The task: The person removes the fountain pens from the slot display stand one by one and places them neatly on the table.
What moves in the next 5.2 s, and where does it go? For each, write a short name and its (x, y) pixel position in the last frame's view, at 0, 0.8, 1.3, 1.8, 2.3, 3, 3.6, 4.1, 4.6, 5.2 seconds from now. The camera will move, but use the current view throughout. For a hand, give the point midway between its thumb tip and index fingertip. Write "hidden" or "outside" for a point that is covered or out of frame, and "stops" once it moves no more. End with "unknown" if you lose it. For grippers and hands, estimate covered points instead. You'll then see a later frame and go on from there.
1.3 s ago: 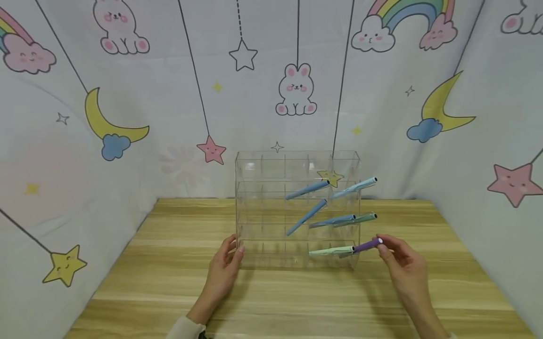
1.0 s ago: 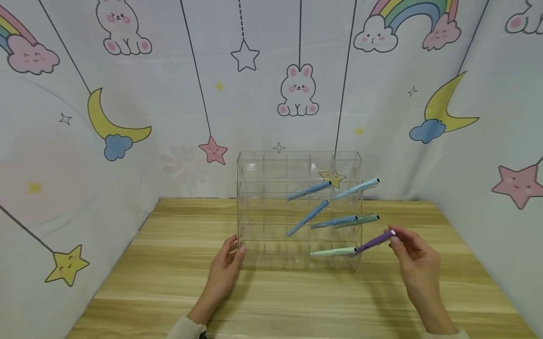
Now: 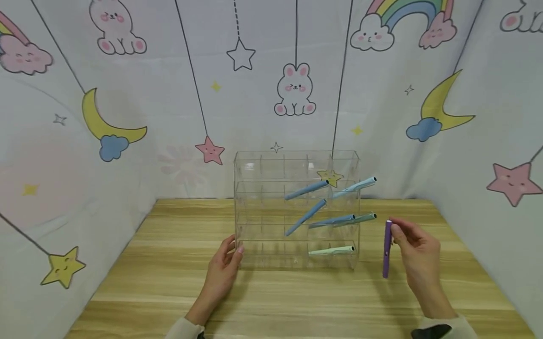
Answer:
purple fountain pen: (387, 249) (379, 266) (377, 271) stops
sage green fountain pen: (358, 219) (358, 219) (358, 219) (358, 219) (358, 219) (358, 219) (358, 219) (358, 220) (364, 218) (375, 214)
right hand: (385, 222) (372, 233) (365, 240) (362, 243) (357, 246) (365, 230) (365, 214) (362, 215) (367, 212) (382, 208)

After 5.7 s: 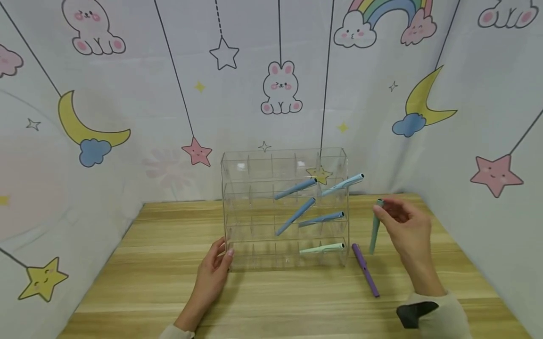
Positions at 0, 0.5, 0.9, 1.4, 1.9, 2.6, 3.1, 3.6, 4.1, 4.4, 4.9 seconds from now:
sage green fountain pen: (376, 226) (378, 242) (378, 255) (375, 261) (375, 267) (377, 273) (378, 263) stops
right hand: (371, 204) (367, 216) (363, 226) (358, 231) (355, 238) (354, 241) (358, 235) (361, 219) (355, 193) (340, 186) (320, 182)

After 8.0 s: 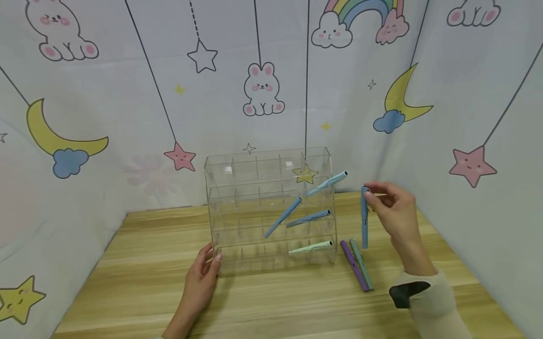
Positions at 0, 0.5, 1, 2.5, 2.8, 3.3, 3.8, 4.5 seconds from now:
blue fountain pen: (365, 218) (369, 234) (372, 247) (372, 263) stops
right hand: (358, 190) (358, 206) (360, 217) (357, 236) (357, 237) (358, 238) (359, 227) (344, 193)

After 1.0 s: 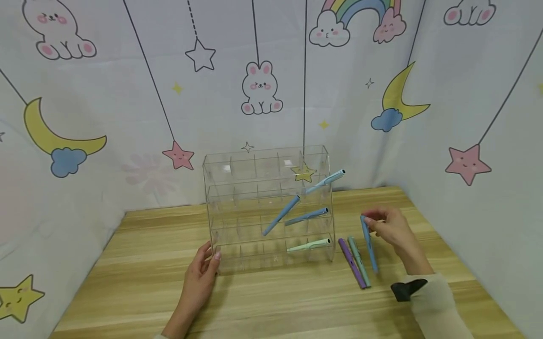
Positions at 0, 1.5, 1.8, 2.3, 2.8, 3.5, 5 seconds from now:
blue fountain pen: (369, 244) (369, 260) stops
pale sky-blue fountain pen: (325, 181) (325, 181) (325, 181) (325, 181) (325, 181) (325, 181) (337, 172)
right hand: (357, 215) (355, 234) (355, 235) (355, 236) (356, 225) (342, 191) (346, 162)

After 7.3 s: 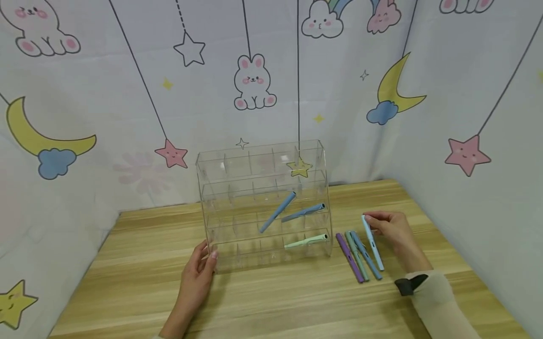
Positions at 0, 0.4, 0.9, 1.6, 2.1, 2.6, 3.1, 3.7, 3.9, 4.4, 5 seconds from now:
pale sky-blue fountain pen: (372, 243) (373, 246) (374, 249) (374, 253) (373, 252) (379, 256) stops
blue fountain pen: (303, 212) (303, 212) (303, 212) (303, 212) (303, 212) (303, 212) (303, 212) (303, 212) (303, 212) (309, 211) (328, 201)
right hand: (358, 213) (357, 218) (355, 222) (353, 226) (354, 225) (353, 203) (326, 193) (313, 201) (310, 203) (316, 201) (337, 185)

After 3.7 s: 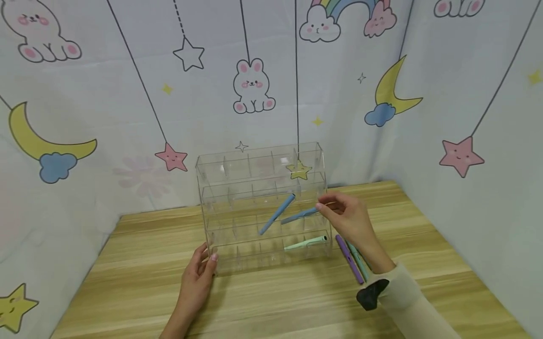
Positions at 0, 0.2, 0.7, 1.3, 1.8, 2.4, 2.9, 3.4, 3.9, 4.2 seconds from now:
blue fountain pen: (303, 214) (302, 214) (308, 212) (327, 202) (349, 207) (356, 209) (365, 278) stops
right hand: (312, 203) (309, 205) (315, 202) (335, 186) (346, 184) (353, 186) (357, 189) (357, 196) (340, 241) (341, 259)

